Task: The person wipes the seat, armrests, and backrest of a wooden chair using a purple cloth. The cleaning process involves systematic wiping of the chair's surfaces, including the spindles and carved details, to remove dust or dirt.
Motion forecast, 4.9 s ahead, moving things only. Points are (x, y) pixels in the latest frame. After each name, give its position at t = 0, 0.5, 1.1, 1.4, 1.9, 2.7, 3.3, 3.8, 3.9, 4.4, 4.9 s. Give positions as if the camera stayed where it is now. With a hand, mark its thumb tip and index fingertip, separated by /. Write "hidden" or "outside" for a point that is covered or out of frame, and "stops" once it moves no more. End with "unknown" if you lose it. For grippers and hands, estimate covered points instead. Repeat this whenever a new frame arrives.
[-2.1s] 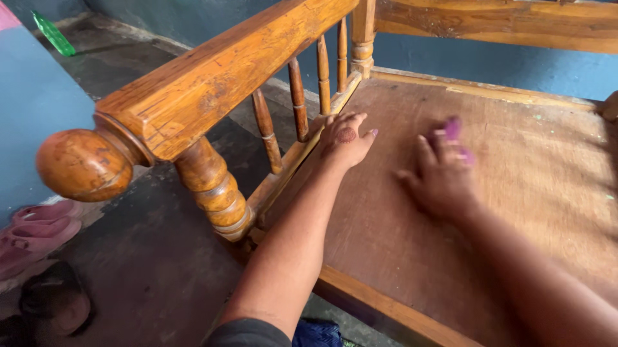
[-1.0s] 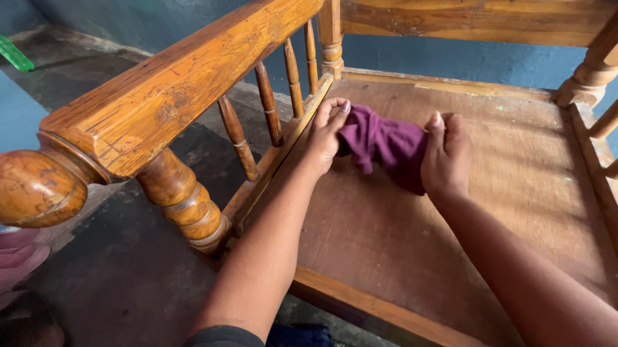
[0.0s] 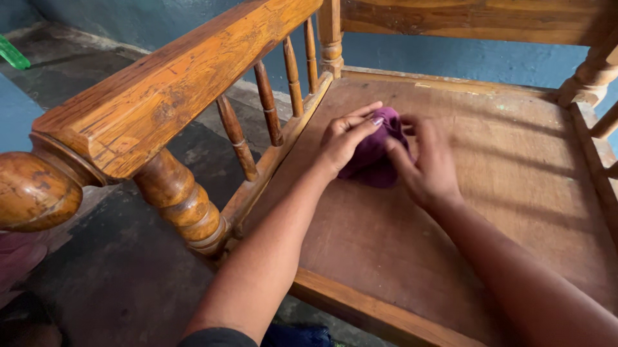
purple cloth: (377, 149) (380, 151) (380, 146) (382, 146) (398, 137) outside outside outside outside outside outside
left hand: (374, 122)/(382, 126) (386, 133)/(388, 131) (381, 131)/(376, 119) (383, 135)/(376, 119) (394, 135)/(392, 116) outside outside outside outside outside unknown
right hand: (389, 144)/(403, 118) (394, 155)/(400, 131) (405, 156)/(408, 133) (404, 157)/(407, 133) (409, 137)/(424, 107) unknown

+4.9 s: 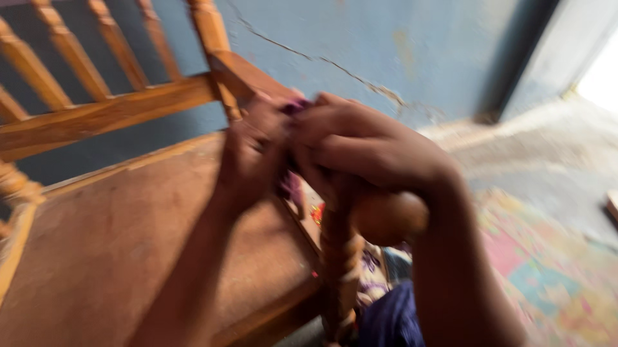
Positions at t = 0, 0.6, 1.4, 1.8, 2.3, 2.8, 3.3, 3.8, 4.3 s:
purple cloth: (294, 130) (238, 51) (232, 46) (263, 62) (308, 202) (308, 151) (233, 62) (301, 154) (225, 47)
left hand: (290, 128)/(299, 113) (241, 48)/(240, 53) (231, 41)/(233, 43) (265, 65)/(276, 58) (303, 170)/(307, 120) (309, 181)/(285, 120) (235, 62)/(235, 54) (305, 190)/(291, 133) (233, 49)/(235, 39)
right hand: (323, 154)/(319, 167) (336, 180)/(339, 209) (359, 176)/(362, 205) (353, 144)/(349, 186) (314, 198)/(265, 112) (245, 41)/(256, 34) (241, 44)/(256, 27) outside (244, 15)/(259, 15)

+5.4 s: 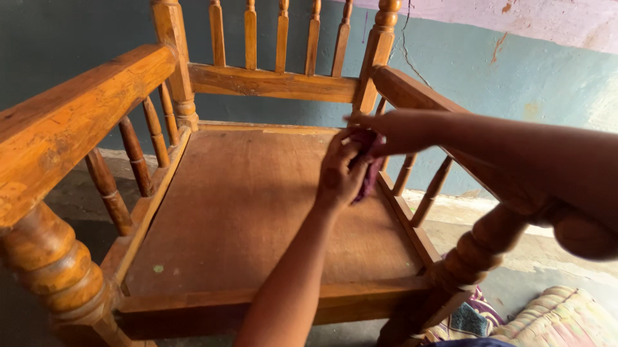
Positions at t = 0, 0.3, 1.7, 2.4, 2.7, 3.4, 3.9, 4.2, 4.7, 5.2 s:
purple cloth: (367, 156) (390, 157) (383, 59) (353, 68) (352, 26) (342, 31) (347, 16) (344, 72) (341, 84) (324, 39)
left hand: (370, 155)/(367, 144) (363, 163)/(361, 146) (278, 157)/(278, 143) (274, 162)/(270, 142) (273, 165)/(269, 144) (272, 164)/(268, 145) (271, 167)/(265, 147) (272, 167)/(265, 145) (264, 159)/(253, 138) (243, 156)/(223, 123)
right hand: (375, 158)/(350, 121) (391, 131)/(377, 124) (392, 46)/(402, 47) (356, 71)/(361, 55) (352, 32)/(359, 5) (336, 42)/(335, 37) (352, 35)/(348, 24) (339, 83)/(337, 75) (340, 92)/(338, 83) (322, 50)/(322, 43)

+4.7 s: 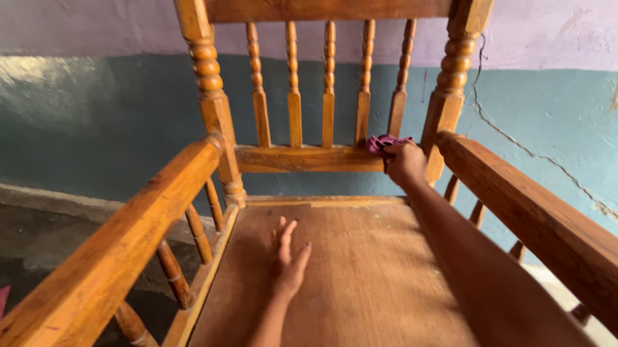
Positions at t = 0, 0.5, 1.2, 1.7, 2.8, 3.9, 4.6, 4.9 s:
purple cloth: (386, 146) (362, 107) (359, 90) (369, 84) (374, 135) (362, 165) (326, 95) (314, 82)
left hand: (308, 246)/(293, 221) (284, 249)/(260, 215) (283, 251)/(260, 224) (283, 253)/(265, 226) (275, 250)/(261, 223) (277, 249)/(263, 227) stops
right hand: (387, 156)/(383, 145) (360, 118)/(360, 111) (363, 114)/(352, 94) (368, 99)/(361, 86) (366, 139)/(377, 121) (366, 149)/(350, 145) (330, 114)/(313, 98) (315, 103)/(312, 100)

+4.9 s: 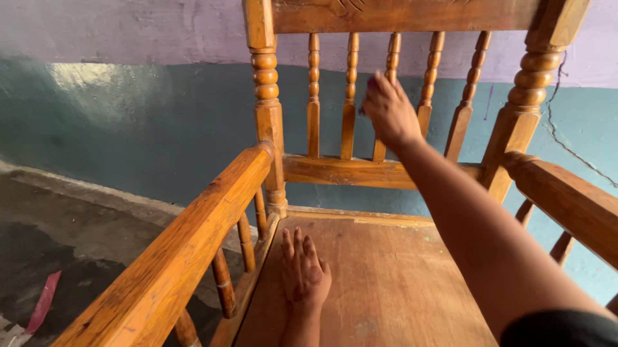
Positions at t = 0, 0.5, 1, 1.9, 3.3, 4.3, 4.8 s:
purple cloth: (372, 90) (394, 55) (385, 133) (396, 42) (363, 48) (349, 98) (342, 231)
left hand: (319, 260)/(306, 236) (316, 256)/(304, 234) (315, 259)/(302, 236) (316, 258)/(304, 236) (319, 261)/(305, 238) (318, 264)/(306, 241) (336, 261)/(302, 226)
right hand: (371, 111)/(367, 108) (383, 89)/(382, 74) (383, 138)/(382, 132) (395, 52)/(391, 47) (335, 91)/(341, 57) (329, 121)/(328, 117) (340, 231)/(341, 242)

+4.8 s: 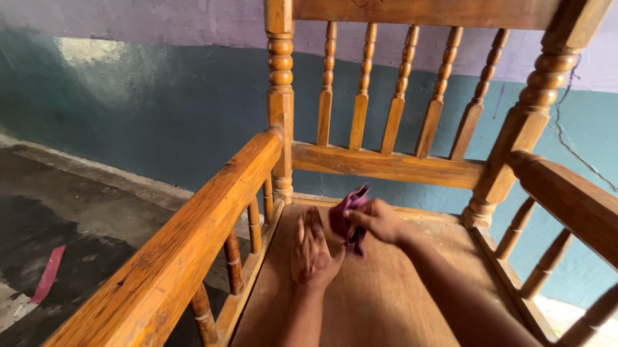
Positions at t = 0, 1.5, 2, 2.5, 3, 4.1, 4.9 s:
purple cloth: (350, 216) (314, 181) (313, 73) (314, 25) (325, 26) (330, 67) (332, 72)
left hand: (343, 244)/(312, 208) (317, 176)/(308, 173) (314, 82)/(307, 66) (317, 34)/(316, 26) (334, 36)/(308, 6) (330, 76)/(311, 50) (326, 86)/(324, 50)
right hand: (348, 215)/(348, 226) (397, 211)/(378, 201) (401, 214)/(399, 212) (395, 217)/(393, 215) (391, 223)/(390, 220) (392, 226)/(391, 223) (392, 228)/(391, 225)

